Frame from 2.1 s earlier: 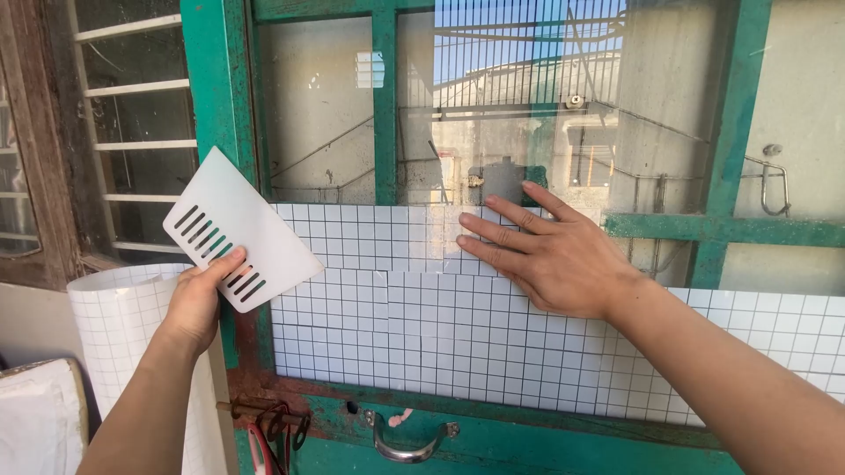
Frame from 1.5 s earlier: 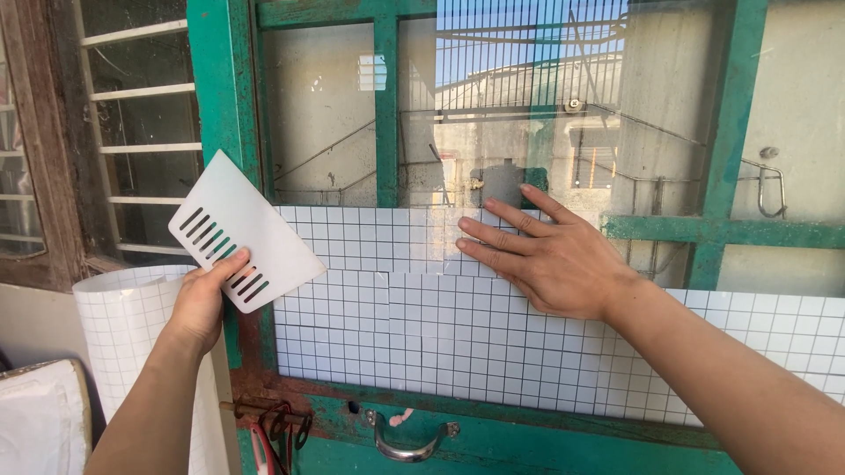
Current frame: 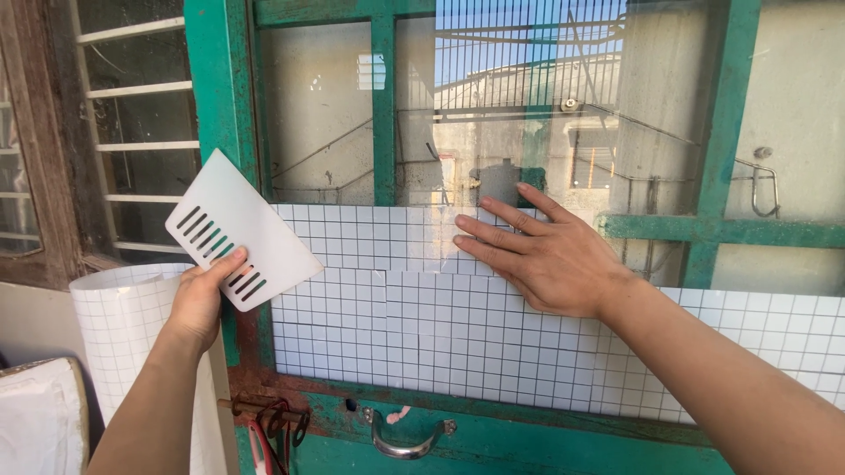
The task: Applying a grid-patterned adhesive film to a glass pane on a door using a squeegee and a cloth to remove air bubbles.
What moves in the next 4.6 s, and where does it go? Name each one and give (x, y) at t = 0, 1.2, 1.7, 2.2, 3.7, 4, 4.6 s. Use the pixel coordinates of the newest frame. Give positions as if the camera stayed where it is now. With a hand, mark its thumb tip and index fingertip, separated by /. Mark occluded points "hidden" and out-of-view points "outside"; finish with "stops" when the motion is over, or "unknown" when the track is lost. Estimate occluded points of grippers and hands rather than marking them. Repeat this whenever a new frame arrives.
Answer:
left hand: (245, 247)/(249, 254) (234, 253)/(240, 250) (236, 254)/(233, 249) (238, 255)/(236, 249) (237, 257)/(241, 255) (241, 259)/(240, 256) (235, 254)/(229, 245)
right hand: (495, 266)/(458, 243) (532, 274)/(484, 241) (538, 277)/(492, 244) (536, 276)/(492, 240) (583, 258)/(563, 212) (620, 288)/(598, 244) (580, 311)/(563, 251)

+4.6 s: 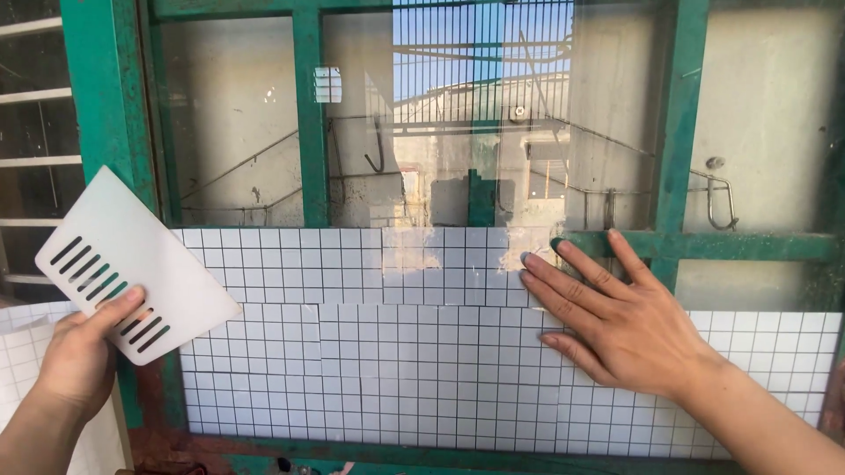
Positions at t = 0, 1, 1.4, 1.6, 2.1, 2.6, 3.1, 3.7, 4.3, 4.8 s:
white slotted plastic squeegee: (133, 268) (138, 269) (141, 268) (129, 267) (349, 201) (323, 206) (433, 168) (512, 154) (478, 157) (522, 193)
left hand: (140, 292)/(136, 280) (139, 295)/(143, 284) (142, 294)/(149, 283) (132, 296)/(126, 284) (340, 198)/(333, 225) (310, 204)/(299, 237) (420, 166)/(412, 203) (503, 151)/(491, 186) (467, 158)/(458, 185) (512, 191)/(506, 205)
right hand: (543, 342)/(522, 276) (463, 349)/(424, 296) (465, 346)/(427, 296) (467, 348)/(429, 294) (466, 338)/(437, 290) (470, 335)/(438, 288) (558, 374)/(535, 326) (553, 371)/(530, 321) (550, 376)/(538, 329) (549, 373)/(539, 318)

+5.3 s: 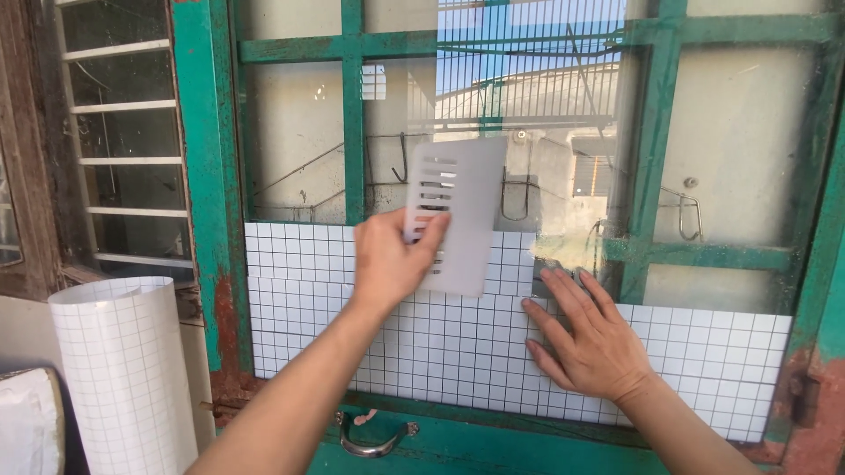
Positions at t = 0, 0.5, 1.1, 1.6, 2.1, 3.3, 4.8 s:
white slotted plastic squeegee: (453, 216) (510, 209) (490, 226) (503, 227) (447, 375) (428, 335) (232, 262)
left hand: (446, 216)/(439, 237) (500, 208)/(497, 217) (474, 224)/(468, 227) (490, 228)/(485, 219) (451, 406)/(468, 379) (439, 364)/(449, 336) (214, 274)/(227, 272)
right hand: (526, 344)/(526, 303) (527, 346)/(528, 307) (528, 347)/(515, 305) (529, 348)/(516, 307) (532, 356)/(518, 310) (530, 351)/(525, 301) (424, 346)/(389, 298)

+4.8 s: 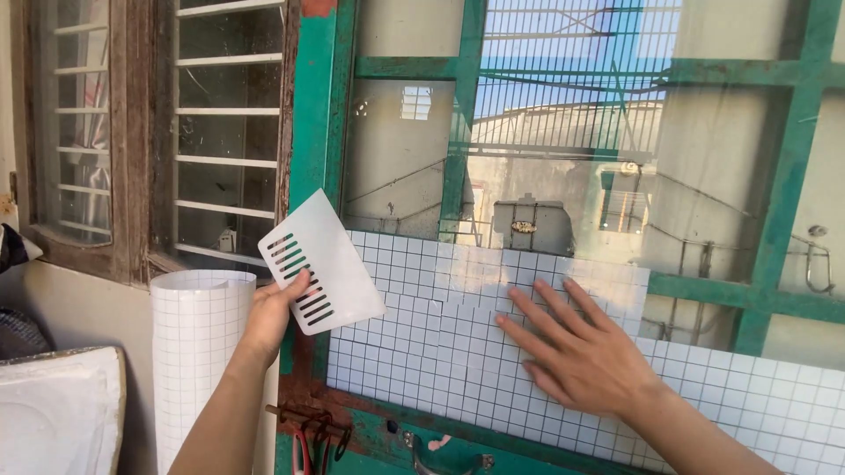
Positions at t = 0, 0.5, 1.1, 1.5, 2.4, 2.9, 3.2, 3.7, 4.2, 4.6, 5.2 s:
white slotted plastic squeegee: (322, 264) (319, 263) (314, 282) (268, 269) (323, 300) (323, 300) (322, 301) (315, 306) stops
left hand: (308, 274)/(315, 273) (307, 273)/(313, 274) (297, 289)/(304, 294) (247, 257)/(254, 272) (303, 295)/(313, 309) (301, 295)/(314, 310) (305, 295)/(315, 305) (293, 296)/(309, 308) stops
right hand: (521, 373)/(494, 318) (510, 367)/(496, 303) (511, 364)/(495, 301) (494, 359)/(496, 303) (429, 318)/(435, 284) (439, 306)/(434, 293) (438, 300)/(432, 295) (407, 307)/(409, 268) (408, 306)/(406, 270) (409, 308)/(395, 275) (405, 313)/(397, 277)

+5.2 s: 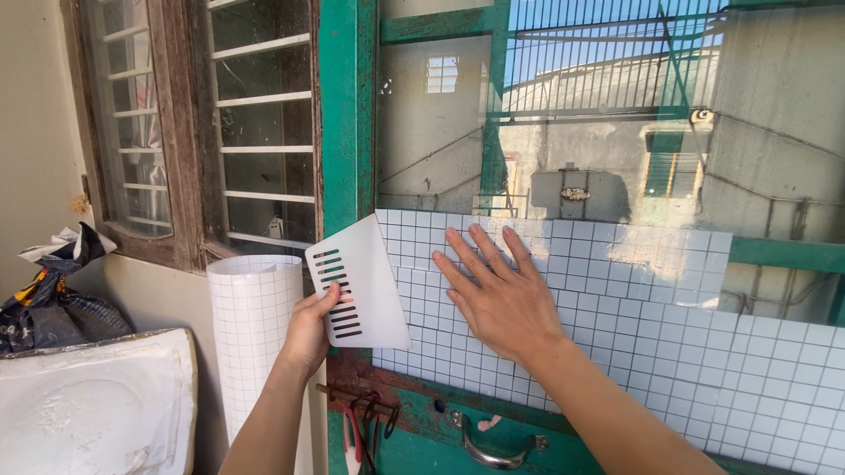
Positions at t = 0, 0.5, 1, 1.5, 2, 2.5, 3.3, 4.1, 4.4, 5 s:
white slotted plastic squeegee: (358, 286) (355, 286) (355, 283) (355, 284) (350, 282) (438, 284) (546, 286) (347, 214) (383, 211) (400, 209)
left hand: (337, 281)/(353, 290) (334, 283)/(348, 293) (333, 283)/(347, 296) (334, 282)/(345, 296) (332, 287)/(341, 299) (425, 289)/(421, 313) (534, 295)/(527, 294) (340, 215)/(336, 231) (373, 208)/(374, 226) (393, 203)/(382, 219)
right hand: (447, 291)/(436, 256) (540, 398)/(522, 339) (539, 393)/(524, 334) (538, 391)/(524, 334) (628, 423)/(620, 335) (643, 423)/(630, 336) (640, 412)/(627, 336) stops

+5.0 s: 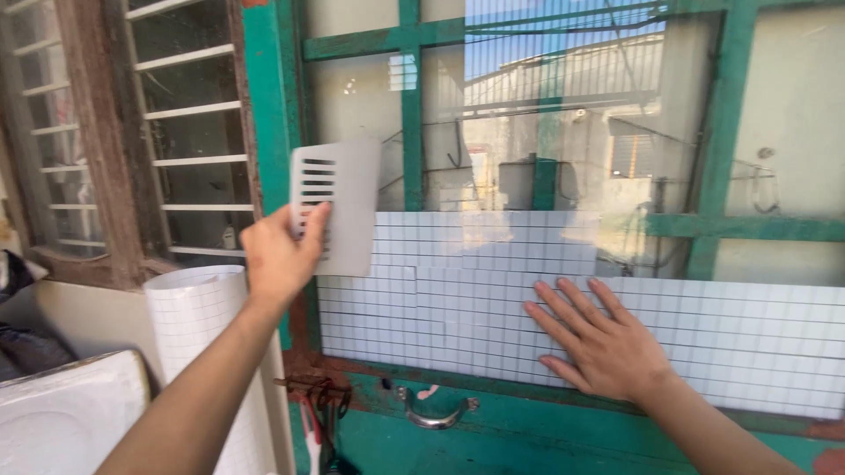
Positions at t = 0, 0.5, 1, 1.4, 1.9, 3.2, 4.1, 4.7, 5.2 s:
white slotted plastic squeegee: (333, 210) (428, 246) (566, 229) (590, 197) (487, 277) (543, 283) (522, 391) (515, 372) (580, 319)
left hand: (324, 205)/(318, 220) (415, 245)/(412, 242) (552, 229)/(534, 262) (577, 198)/(558, 236) (475, 259)/(468, 293) (526, 293)/(507, 306) (543, 442)/(561, 413) (532, 418)/(551, 389) (571, 375)/(606, 363)
right hand: (539, 367)/(524, 303) (585, 367)/(591, 298) (617, 353)/(620, 290) (625, 355)/(620, 294) (600, 352)/(597, 300) (595, 355)/(591, 308) (592, 357)/(600, 305) (607, 349)/(606, 301) (629, 362)/(656, 289)

